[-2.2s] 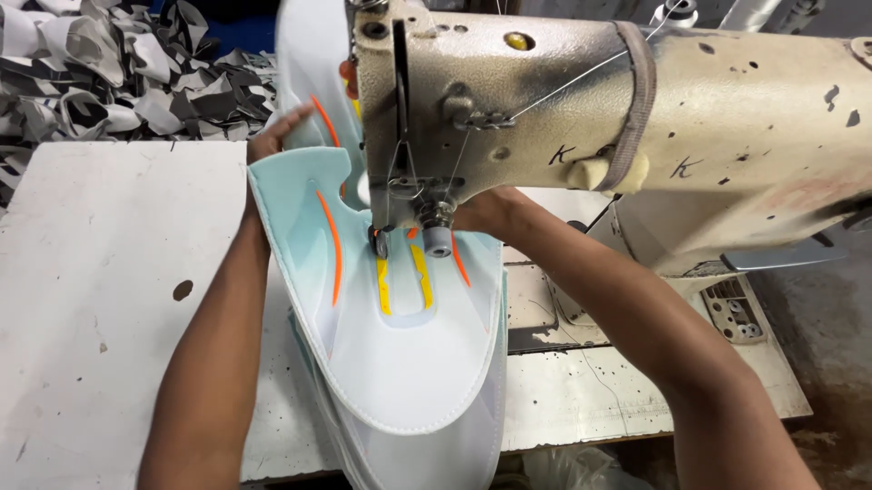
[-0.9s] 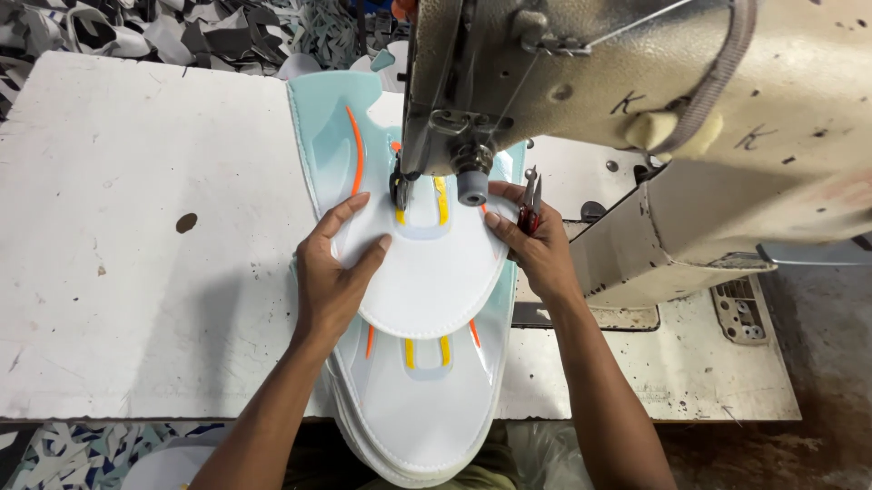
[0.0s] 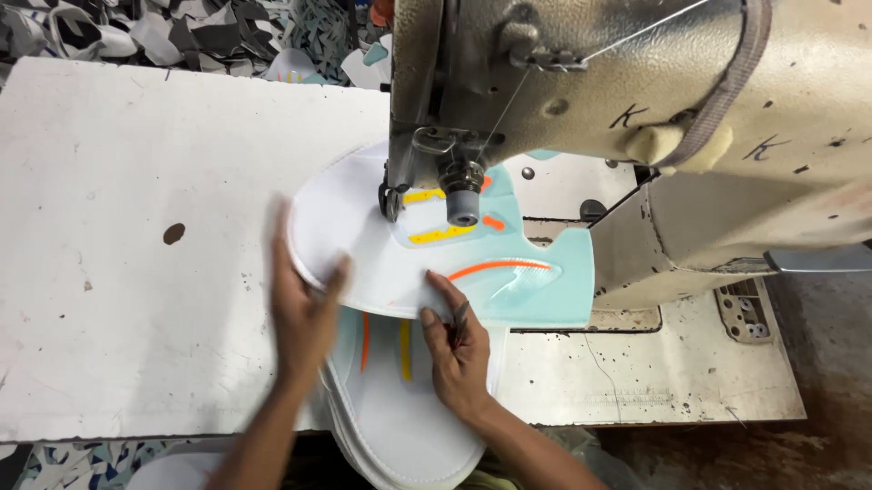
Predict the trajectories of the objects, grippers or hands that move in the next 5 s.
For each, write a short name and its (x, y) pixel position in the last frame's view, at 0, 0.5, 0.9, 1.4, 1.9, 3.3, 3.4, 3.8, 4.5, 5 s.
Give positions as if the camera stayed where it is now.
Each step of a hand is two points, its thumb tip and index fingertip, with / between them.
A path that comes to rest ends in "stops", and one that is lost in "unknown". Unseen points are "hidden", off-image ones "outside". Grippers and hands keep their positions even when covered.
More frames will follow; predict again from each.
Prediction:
white and mint shoe upper: (431, 216) (436, 210) (431, 224) (401, 259) (409, 247) (385, 234) stops
white and mint shoe upper: (409, 381) (409, 381) (409, 381) (409, 381) (409, 381) (415, 402) (415, 416) outside (402, 323) (408, 277)
red-handled thread snips: (459, 321) (578, 292) (542, 186) (537, 304) (544, 277) (522, 397) (540, 399) (536, 381) (528, 347) (532, 283)
left hand: (349, 256)/(283, 202) (380, 249)/(361, 200) (365, 217)/(372, 167) (328, 294)/(316, 237) (334, 269)/(313, 212) (367, 400)/(327, 355) (362, 407)/(317, 361) outside/(313, 478) (349, 292)/(340, 262) (353, 253)/(340, 224)
right hand: (425, 315)/(430, 275) (546, 265)/(538, 253) (516, 201)/(532, 191) (495, 305)/(497, 283) (501, 278)/(502, 256) (477, 394)/(505, 332) (484, 409)/(492, 358) outside (469, 347)/(476, 307) (473, 292)/(477, 254)

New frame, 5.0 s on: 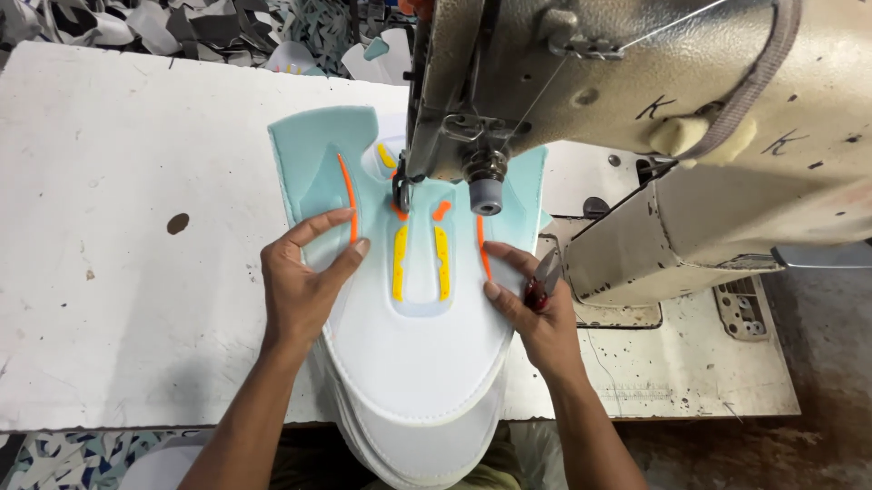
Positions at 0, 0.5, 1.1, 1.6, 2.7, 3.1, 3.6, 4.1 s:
white and mint shoe upper: (392, 155) (392, 155) (392, 61) (354, 64) hidden hidden hidden hidden
white and mint shoe upper: (420, 272) (417, 259) (417, 264) (417, 264) (421, 242) (422, 232) (439, 227) (446, 223)
red-handled thread snips: (542, 280) (528, 275) hidden hidden (535, 227) (534, 222) (486, 329) (539, 362)
left hand: (366, 246)/(353, 218) (280, 179)/(264, 168) (303, 112)/(340, 111) (265, 90)/(213, 73) (389, 277)/(368, 229) (389, 258)/(367, 203) (339, 221)/(228, 165) (407, 270)/(377, 221)
right hand: (484, 288)/(488, 251) (479, 277)/(482, 241) (484, 183)/(481, 184) (497, 175)/(511, 166) (489, 243)/(490, 209) (487, 240)/(489, 213) (450, 319)/(453, 286) (506, 351)/(494, 337)

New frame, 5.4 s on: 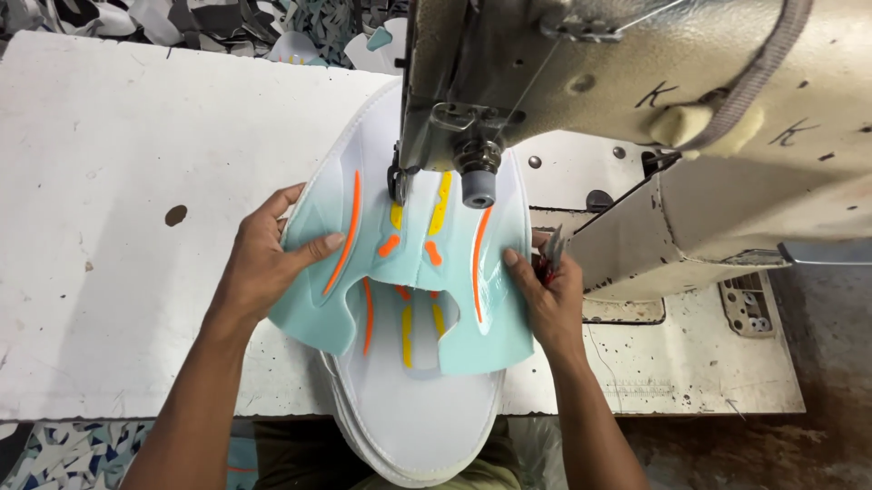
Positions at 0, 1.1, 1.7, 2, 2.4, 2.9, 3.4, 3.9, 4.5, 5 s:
white and mint shoe upper: (418, 208) (386, 109) (386, 109) (386, 109) (386, 109) (386, 109) (386, 109) outside outside hidden
white and mint shoe upper: (420, 357) (431, 337) (439, 301) (419, 307) (417, 255) (423, 234) (422, 219) (422, 219) (422, 219) (428, 224)
red-handled thread snips: (550, 257) (534, 356) (543, 337) (549, 323) (545, 263) (546, 219) (545, 218) hidden hidden (568, 219)
left hand: (345, 239)/(325, 193) (379, 366)/(343, 328) (372, 322)/(359, 281) (364, 285)/(353, 253) (363, 233)/(352, 202) (369, 213)/(355, 186) (293, 176)/(279, 164) (333, 68)/(337, 42) (348, 38)/(350, 15) (370, 276)/(341, 210)
right hand: (510, 252)/(508, 242) (492, 355)/(517, 333) (518, 333)/(534, 314) (493, 315)/(496, 307) (494, 259)/(494, 256) (496, 219)/(500, 206) (533, 221)/(533, 211) (500, 137)/(502, 145) (470, 128)/(474, 118) (538, 231)/(524, 192)

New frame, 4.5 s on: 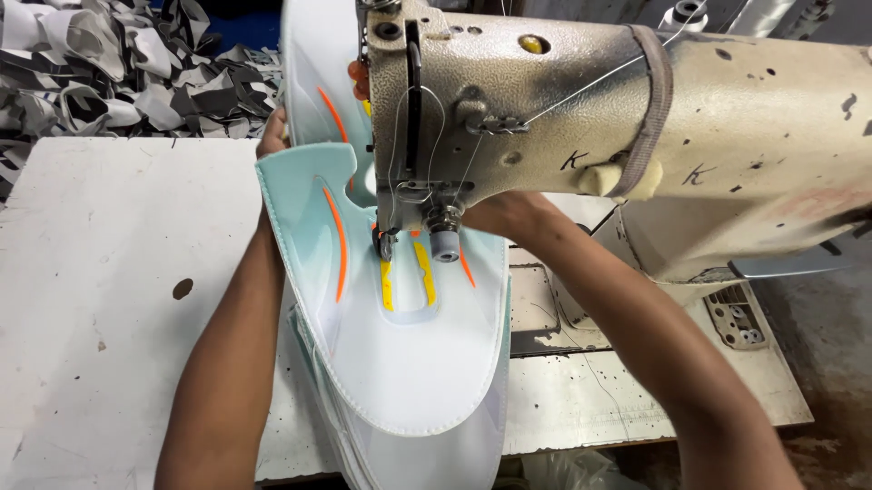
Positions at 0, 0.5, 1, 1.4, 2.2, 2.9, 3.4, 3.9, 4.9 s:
white and mint shoe upper: (406, 282) (406, 294) (404, 286) (402, 271) (416, 270) (418, 284) (403, 311) (390, 318) (344, 221)
white and mint shoe upper: (428, 461) (428, 461) (428, 461) (428, 461) (428, 461) (428, 461) (428, 461) (428, 461) (420, 422)
red-handled thread snips: hidden (536, 284) (518, 271) (512, 251) (464, 376) (501, 330) (528, 298) (525, 341) (510, 405)
left hand: (311, 131)/(311, 107) (351, 364)/(317, 299) (377, 348)/(351, 300) (377, 322)/(355, 277) (350, 263)/(280, 188) (367, 325)/(352, 280) (339, 295)/(331, 245) (316, 351)/(295, 300) (360, 433)/(302, 393)
right hand: (436, 198)/(439, 188) (508, 300)/(492, 260) (473, 292)/(471, 264) (469, 269)/(467, 244) (429, 376)/(421, 360) (522, 313)/(518, 296) (495, 313)/(499, 298) (487, 347)/(487, 326) (477, 423)/(505, 379)

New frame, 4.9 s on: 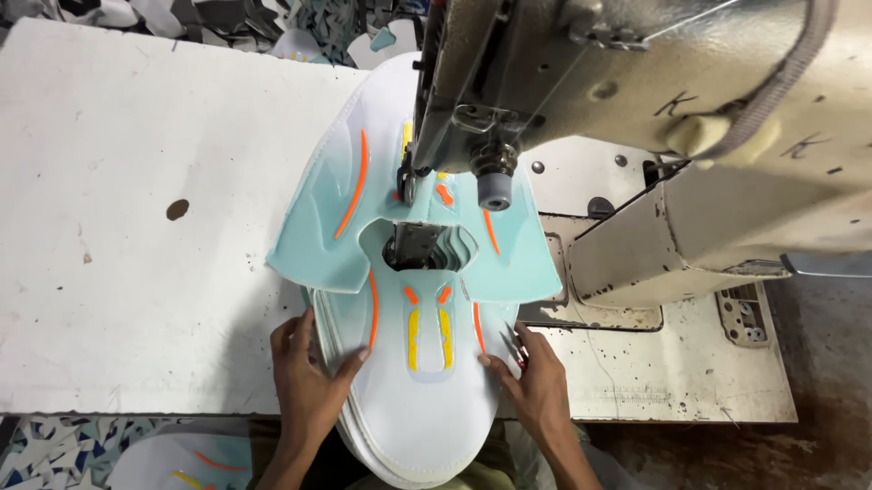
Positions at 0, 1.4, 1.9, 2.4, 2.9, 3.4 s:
white and mint shoe upper: (429, 343) (449, 402) (411, 292) (425, 243) (414, 219) (418, 195)
red-handled thread snips: (516, 347) (604, 412) (538, 305) (546, 241) (536, 216) (547, 167)
left hand: (363, 353)/(310, 306) (362, 415)/(356, 394) (353, 261)/(345, 235) (365, 223)/(357, 196) (354, 194)/(337, 157) (314, 140)/(326, 140)
right hand: (481, 360)/(515, 323) (541, 393)/(569, 365) (489, 301)/(489, 292) (508, 239)/(500, 239) (493, 207)/(490, 196) (529, 184)/(545, 160)

